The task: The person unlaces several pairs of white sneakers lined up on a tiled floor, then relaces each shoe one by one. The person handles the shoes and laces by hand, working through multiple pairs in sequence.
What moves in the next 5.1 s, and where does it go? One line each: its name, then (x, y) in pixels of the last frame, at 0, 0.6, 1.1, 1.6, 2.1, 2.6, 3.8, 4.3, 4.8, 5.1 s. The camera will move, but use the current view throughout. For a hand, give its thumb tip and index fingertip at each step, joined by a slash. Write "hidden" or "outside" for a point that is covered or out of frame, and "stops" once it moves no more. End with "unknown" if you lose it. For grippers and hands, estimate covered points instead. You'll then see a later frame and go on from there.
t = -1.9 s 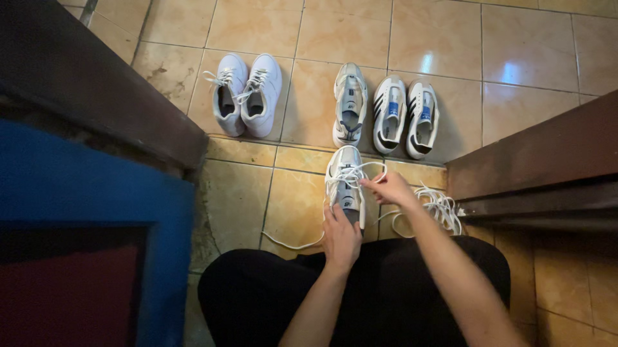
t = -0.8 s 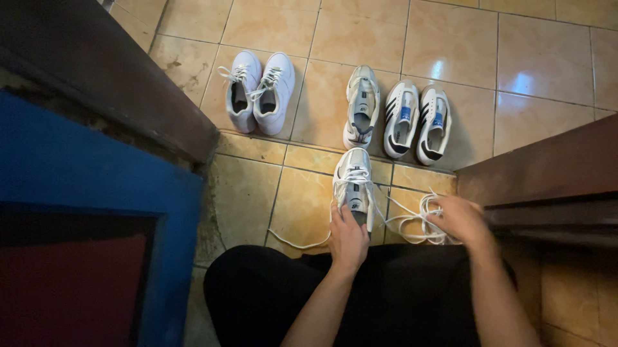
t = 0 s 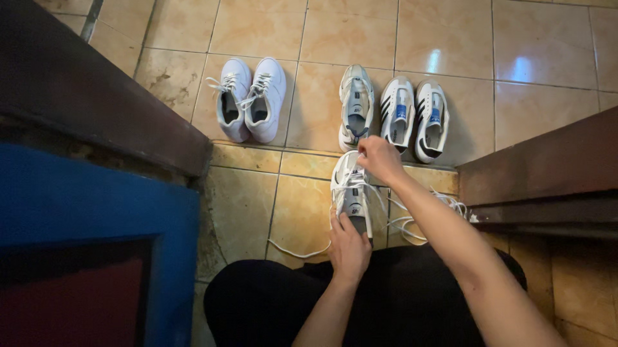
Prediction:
right hand: (361, 158)/(362, 153) (362, 164)/(350, 154) (352, 146)/(350, 143) (350, 146)/(349, 149) (355, 149)/(346, 135) (338, 170)/(339, 168) (362, 178)/(361, 176) (393, 154)/(402, 152) (366, 183)/(367, 186) (400, 142)/(399, 139)

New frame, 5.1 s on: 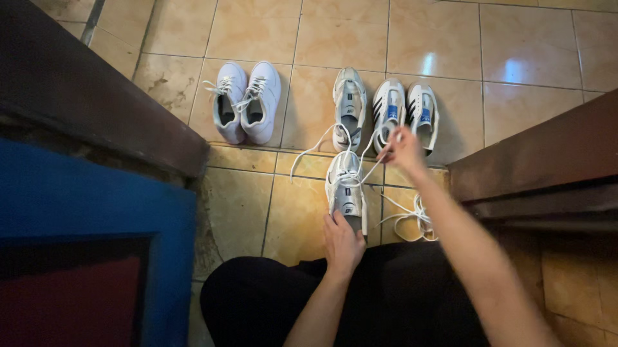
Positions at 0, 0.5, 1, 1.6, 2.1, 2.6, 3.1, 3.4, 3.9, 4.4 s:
white shoelace: (353, 170) (354, 167) (340, 166) (352, 168) (344, 173) (344, 171) (344, 154) (344, 153) (345, 151) (346, 157)
right hand: (390, 141)/(390, 138) (405, 163)/(402, 157) (346, 177)/(342, 175) (353, 155)/(354, 151) (340, 165)/(342, 165) (343, 167)/(335, 165) (341, 180)/(342, 178) (337, 173)/(341, 172) (345, 170)/(334, 168) (347, 126)/(347, 126)

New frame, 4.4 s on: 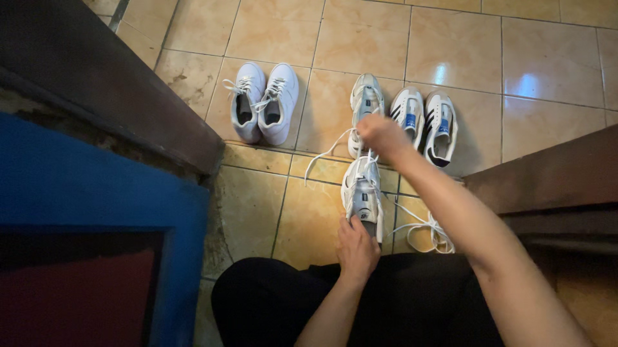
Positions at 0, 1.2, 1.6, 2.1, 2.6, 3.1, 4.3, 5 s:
white shoelace: (363, 164) (355, 165) (356, 164) (355, 164) (355, 168) (353, 170) (368, 173) (370, 192)
left hand: (373, 240)/(355, 219) (373, 240)/(355, 216) (373, 241)/(355, 221) (373, 240)/(353, 216) (370, 241)/(352, 225) (386, 228)/(370, 201) (390, 232)/(371, 203) (355, 199)/(350, 200)
right hand: (366, 132)/(366, 132) (374, 185)/(379, 184) (372, 168)/(376, 164) (371, 184)/(379, 188) (370, 152)/(383, 145) (367, 179)/(369, 180) (447, 113)/(449, 113) (368, 220)/(380, 215)

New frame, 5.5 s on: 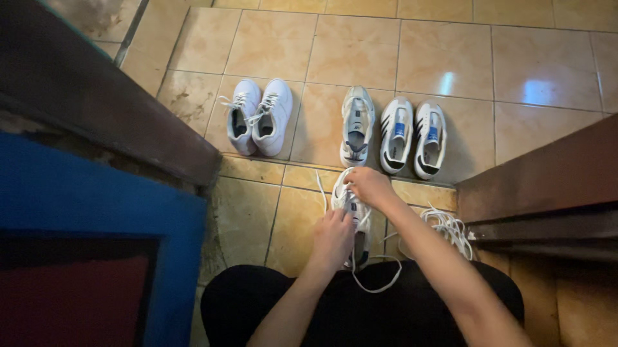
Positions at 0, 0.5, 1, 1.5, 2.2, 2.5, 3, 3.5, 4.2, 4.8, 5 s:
white and grey running sneaker: (351, 216) (353, 213) (353, 211) (355, 209) (353, 214) (354, 214) (366, 210) (359, 216) (354, 213) (354, 207) (355, 207)
white shoelace: (350, 200) (349, 197) (357, 193) (361, 192) (356, 193) (359, 191) (371, 181) (352, 179) (343, 177) (350, 178) (352, 176)
left hand: (353, 228)/(351, 227) (380, 248)/(369, 222) (378, 252)/(369, 218) (376, 254)/(369, 220) (383, 258)/(368, 220) (382, 256)/(367, 219) (384, 245)/(374, 219) (385, 249)/(365, 221) (375, 247)/(373, 218) (374, 254)/(373, 216) (375, 253)/(372, 215)
right hand: (350, 188)/(349, 185) (353, 180)/(353, 177) (361, 167)/(362, 163) (368, 151)/(367, 150) (360, 177)/(344, 173) (354, 167)/(356, 165) (384, 106)/(376, 102) (355, 188)/(359, 181) (335, 172)/(335, 166) (366, 186)/(369, 182) (368, 184)/(369, 183)

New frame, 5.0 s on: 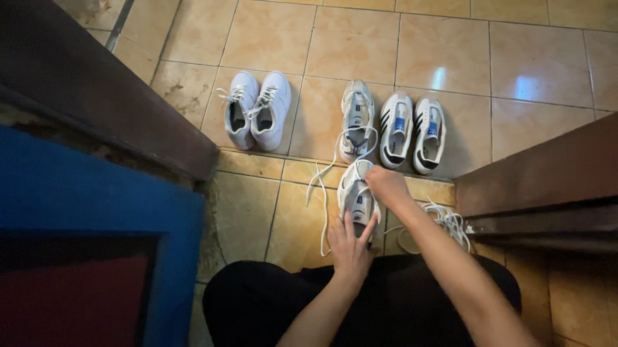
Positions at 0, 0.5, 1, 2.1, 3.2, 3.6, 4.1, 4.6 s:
white and grey running sneaker: (359, 203) (358, 206) (359, 208) (372, 220) (352, 212) (317, 168) (330, 121) (334, 115)
white shoelace: (354, 172) (396, 147) (504, 43) (471, 239) (419, 223) (412, 219) (409, 219) (404, 216)
plain white sneaker: (270, 111) (270, 111) (270, 111) (270, 111) (270, 111) (270, 111) (270, 111) (280, 103)
left hand: (379, 250)/(377, 212) (377, 252)/(376, 217) (379, 250)/(377, 215) (483, 249)/(479, 240) (343, 232)/(338, 227) (302, 188)/(297, 182) (319, 130)/(315, 127) (297, 126)/(286, 112)
right hand: (371, 180)/(371, 178) (477, 38)/(481, 41) outside (459, 220)/(429, 224) (406, 235)/(418, 213) (403, 220)/(410, 209) (402, 222)/(405, 215) (400, 221)/(403, 216)

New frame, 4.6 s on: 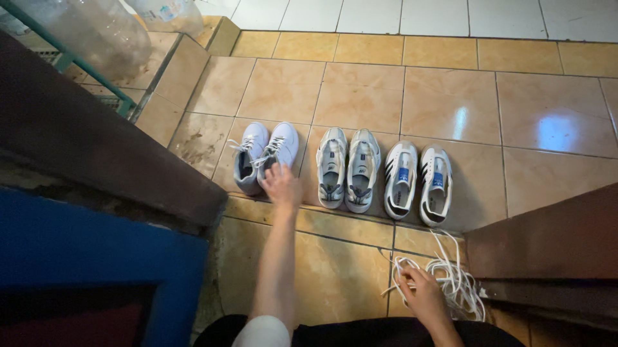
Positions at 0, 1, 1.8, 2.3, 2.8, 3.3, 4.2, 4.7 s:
white shoelace: (405, 273) (422, 273) stops
plain white sneaker: (279, 154) (298, 156) (308, 197) (360, 255) (355, 270) (354, 273) stops
plain white sneaker: (251, 158) (269, 155) (257, 162) stops
white shoelace: (272, 148) (272, 148) (272, 148) (272, 148) (356, 259) (356, 262) (354, 264) (362, 268)
left hand: (293, 177)/(282, 165) (293, 191)/(287, 183) (321, 254)/(308, 256) (372, 325)/(366, 309) (349, 289)/(337, 278) (350, 279)/(349, 272) (340, 292)/(332, 269) (354, 286)/(355, 271)
right hand: (400, 279)/(403, 273) (400, 282)/(403, 278) (392, 273)/(393, 266) (364, 290)/(376, 265) (361, 291)/(357, 283) (363, 281)/(360, 271) (352, 285)/(354, 266) (363, 293)/(355, 263)

